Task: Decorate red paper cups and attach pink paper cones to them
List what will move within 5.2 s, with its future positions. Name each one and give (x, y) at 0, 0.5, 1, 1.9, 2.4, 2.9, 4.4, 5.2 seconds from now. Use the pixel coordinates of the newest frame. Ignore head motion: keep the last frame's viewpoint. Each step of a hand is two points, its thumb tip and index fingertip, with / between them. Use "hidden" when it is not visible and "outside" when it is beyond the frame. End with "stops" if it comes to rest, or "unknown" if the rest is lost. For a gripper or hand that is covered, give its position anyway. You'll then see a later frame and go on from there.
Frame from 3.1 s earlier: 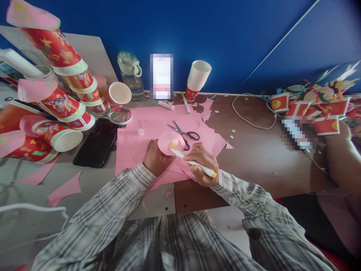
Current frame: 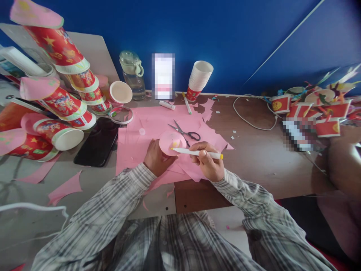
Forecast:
white marker with yellow end: (198, 153) (202, 151) (205, 149) (200, 150) (197, 151) (208, 146) (198, 138) (204, 140)
left hand: (176, 155)/(171, 142) (176, 155)/(171, 141) (176, 155)/(171, 142) (176, 155)/(171, 142) (177, 155)/(171, 143) (176, 155)/(170, 140) (171, 155)/(168, 134) (171, 154)/(167, 135)
right hand: (196, 149)/(188, 153) (201, 143)/(193, 151) (205, 140)/(196, 148) (198, 142)/(192, 150) (194, 144)/(189, 150) (208, 139)/(201, 144) (200, 134)/(192, 132) (197, 137)/(196, 135)

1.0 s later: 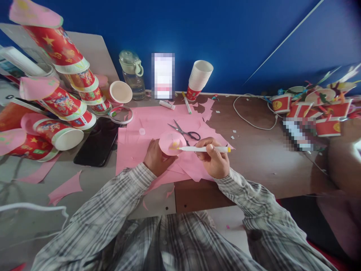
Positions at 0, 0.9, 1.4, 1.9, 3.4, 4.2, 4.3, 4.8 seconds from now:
white marker with yellow end: (205, 149) (200, 150) (197, 151) (208, 146) (198, 138) (204, 139) (207, 139) (206, 150)
left hand: (176, 155)/(171, 142) (176, 155)/(171, 142) (177, 155)/(171, 143) (176, 155)/(171, 139) (171, 154)/(168, 134) (172, 154)/(167, 135) (172, 153)/(168, 136) (172, 153)/(170, 137)
right hand: (205, 140)/(197, 148) (198, 142)/(192, 150) (194, 143)/(189, 150) (208, 138)/(201, 143) (200, 134)/(192, 132) (197, 137)/(196, 135) (199, 137)/(197, 135) (199, 147)/(193, 146)

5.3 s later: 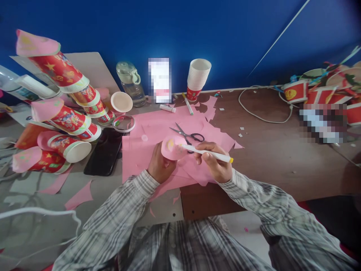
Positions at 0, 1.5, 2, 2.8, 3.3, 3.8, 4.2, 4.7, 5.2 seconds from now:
right hand: (199, 150)/(194, 151) (199, 149)/(194, 152) (199, 151)/(194, 152) (201, 151)/(196, 152) (198, 155)/(193, 155) (196, 157)/(192, 157) (197, 156)/(193, 156) (198, 156)/(193, 156) (195, 158)/(192, 156)

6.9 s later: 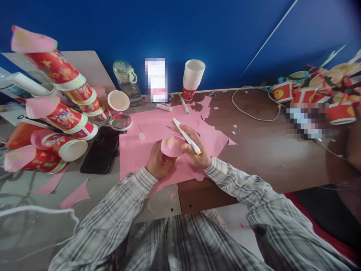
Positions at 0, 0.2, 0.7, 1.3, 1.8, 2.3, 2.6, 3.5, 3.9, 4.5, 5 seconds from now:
white marker with yellow end: (187, 136) (182, 141) (180, 142) (180, 141) (182, 138) (193, 134) (206, 134) (207, 158) (205, 161) stops
left hand: (174, 156)/(172, 141) (174, 157)/(171, 141) (174, 157)/(172, 141) (170, 151)/(168, 132) (181, 157)/(177, 134) (182, 157)/(181, 138) (181, 158)/(180, 138) stops
right hand: (178, 152)/(173, 128) (171, 156)/(167, 134) (169, 157)/(165, 137) (169, 155)/(166, 133) (169, 155)/(168, 130) (183, 145)/(179, 125) (197, 144)/(193, 125) (194, 162)/(187, 157) (190, 165)/(183, 160) (189, 163)/(182, 160) (189, 162)/(184, 158)

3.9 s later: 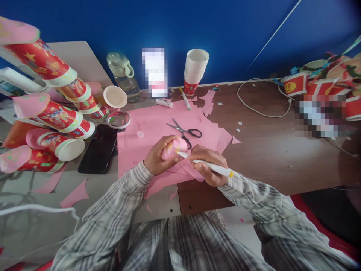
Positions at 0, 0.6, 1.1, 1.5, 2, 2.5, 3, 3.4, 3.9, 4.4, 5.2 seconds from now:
right hand: (189, 168)/(182, 162) (188, 165)/(181, 161) (189, 164)/(183, 160) (190, 161)/(185, 160) (190, 159)/(185, 158) (189, 160)/(185, 159) (188, 159)/(184, 159) (188, 159)/(184, 158) (190, 159)/(184, 160) (190, 161)/(184, 161) (192, 156)/(187, 157)

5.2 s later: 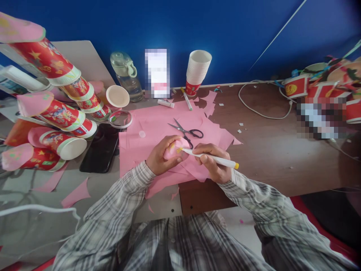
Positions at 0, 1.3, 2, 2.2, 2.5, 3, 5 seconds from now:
right hand: (194, 156)/(189, 157) (194, 154)/(189, 155) (195, 154)/(189, 157) (196, 151)/(190, 155) (196, 150)/(190, 155) (196, 151)/(191, 156) (198, 163)/(194, 160)

